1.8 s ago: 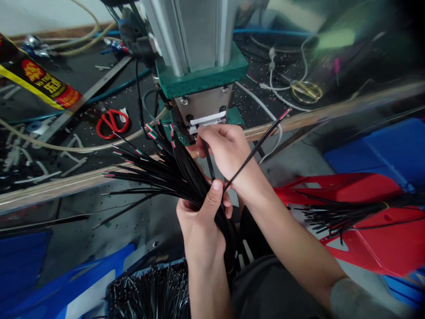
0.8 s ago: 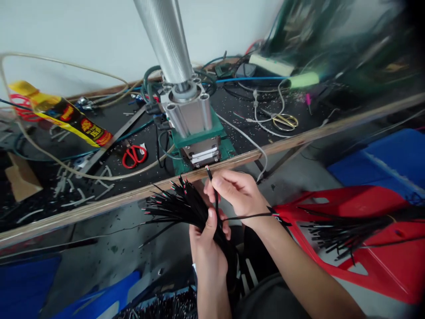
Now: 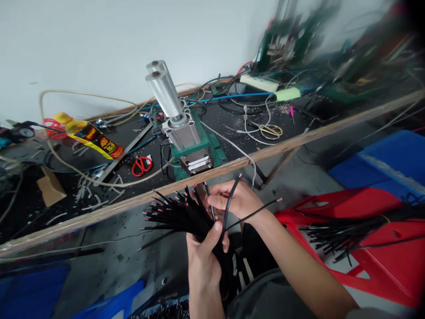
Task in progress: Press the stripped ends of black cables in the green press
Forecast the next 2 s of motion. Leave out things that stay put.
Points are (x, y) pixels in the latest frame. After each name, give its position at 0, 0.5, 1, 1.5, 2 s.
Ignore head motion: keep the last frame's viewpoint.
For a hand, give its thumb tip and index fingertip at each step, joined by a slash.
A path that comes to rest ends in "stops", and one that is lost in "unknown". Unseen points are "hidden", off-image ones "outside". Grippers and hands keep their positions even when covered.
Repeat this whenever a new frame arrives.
bundle of black cables with stripped ends: (193, 222) (195, 215) (190, 206) stops
left hand: (223, 218)/(213, 213) (218, 217)/(211, 212) (211, 207)/(207, 206) stops
right hand: (199, 207)/(210, 210) (197, 169)/(202, 186) (193, 166)/(197, 183) (194, 166)/(196, 184) (190, 166)/(196, 183)

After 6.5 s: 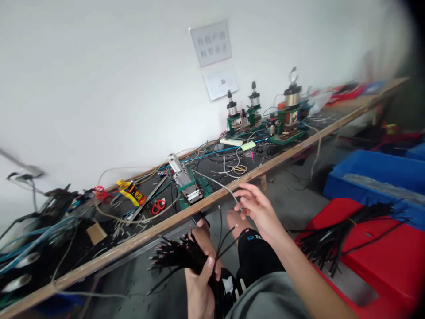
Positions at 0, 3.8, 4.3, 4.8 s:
right hand: (239, 199)/(235, 195) (199, 240)/(199, 242) (198, 227)/(203, 235) (196, 215)/(200, 227)

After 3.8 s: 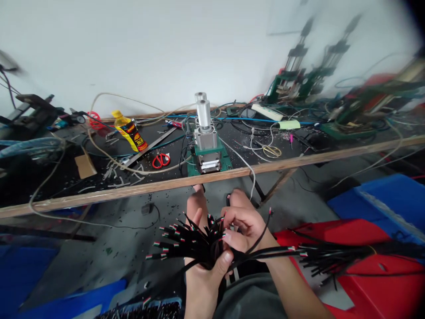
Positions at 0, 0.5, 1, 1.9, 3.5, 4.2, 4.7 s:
bundle of black cables with stripped ends: (199, 248) (197, 239) (201, 242) (198, 205) (195, 201) (197, 205) (200, 208)
right hand: (218, 236)/(215, 236) (217, 215)/(221, 227) (214, 194)/(215, 210) (206, 167)/(207, 180) (207, 167)/(208, 178) (219, 172)/(219, 188) (240, 178)/(232, 200)

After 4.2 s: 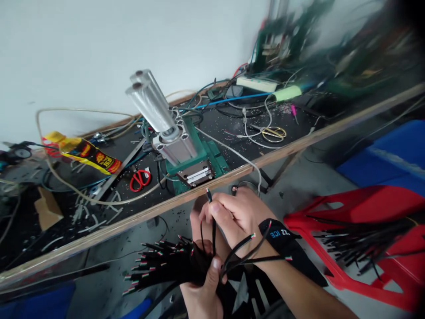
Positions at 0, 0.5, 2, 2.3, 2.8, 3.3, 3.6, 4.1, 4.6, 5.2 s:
bundle of black cables with stripped ends: (186, 264) (190, 273) (192, 235) (190, 235) (190, 236) (194, 233) (192, 242) (195, 239) (192, 232) (192, 234)
left hand: (219, 252)/(204, 251) (229, 258)/(216, 256) (220, 229)/(208, 222) (219, 227)/(213, 228) (216, 226)/(207, 222) (217, 226)/(209, 226) (215, 235)/(206, 232) (220, 233)/(211, 227) (217, 226)/(207, 225) (219, 229)/(209, 222)
right hand: (208, 204)/(214, 230) (243, 207)/(239, 236) (193, 181)/(196, 199) (194, 181)/(197, 197) (195, 183)/(199, 198) (195, 183)/(198, 199) (197, 204)/(200, 215) (197, 187)/(201, 207) (193, 180)/(196, 197) (194, 181)/(198, 198)

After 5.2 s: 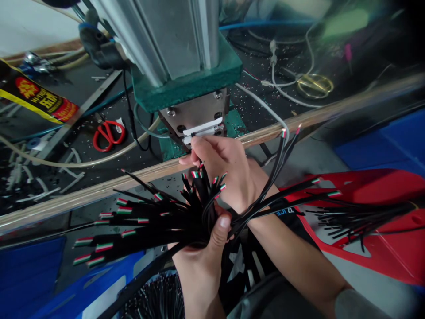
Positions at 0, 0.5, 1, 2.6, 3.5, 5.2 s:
bundle of black cables with stripped ends: (186, 222) (189, 220) (188, 217) (186, 238) (187, 231) (186, 231)
left hand: (226, 212)/(211, 202) (225, 211)/(205, 204) (223, 210)/(209, 209) (234, 237)/(219, 231) (228, 221)/(216, 215) (217, 228)/(210, 222)

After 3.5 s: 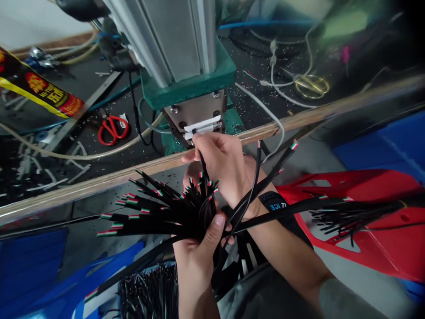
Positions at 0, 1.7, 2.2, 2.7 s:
bundle of black cables with stripped ends: (186, 217) (185, 218) (190, 219) (185, 233)
left hand: (223, 210)/(213, 205) (213, 216)/(207, 213) (227, 221)/(216, 217) (231, 225)/(226, 231)

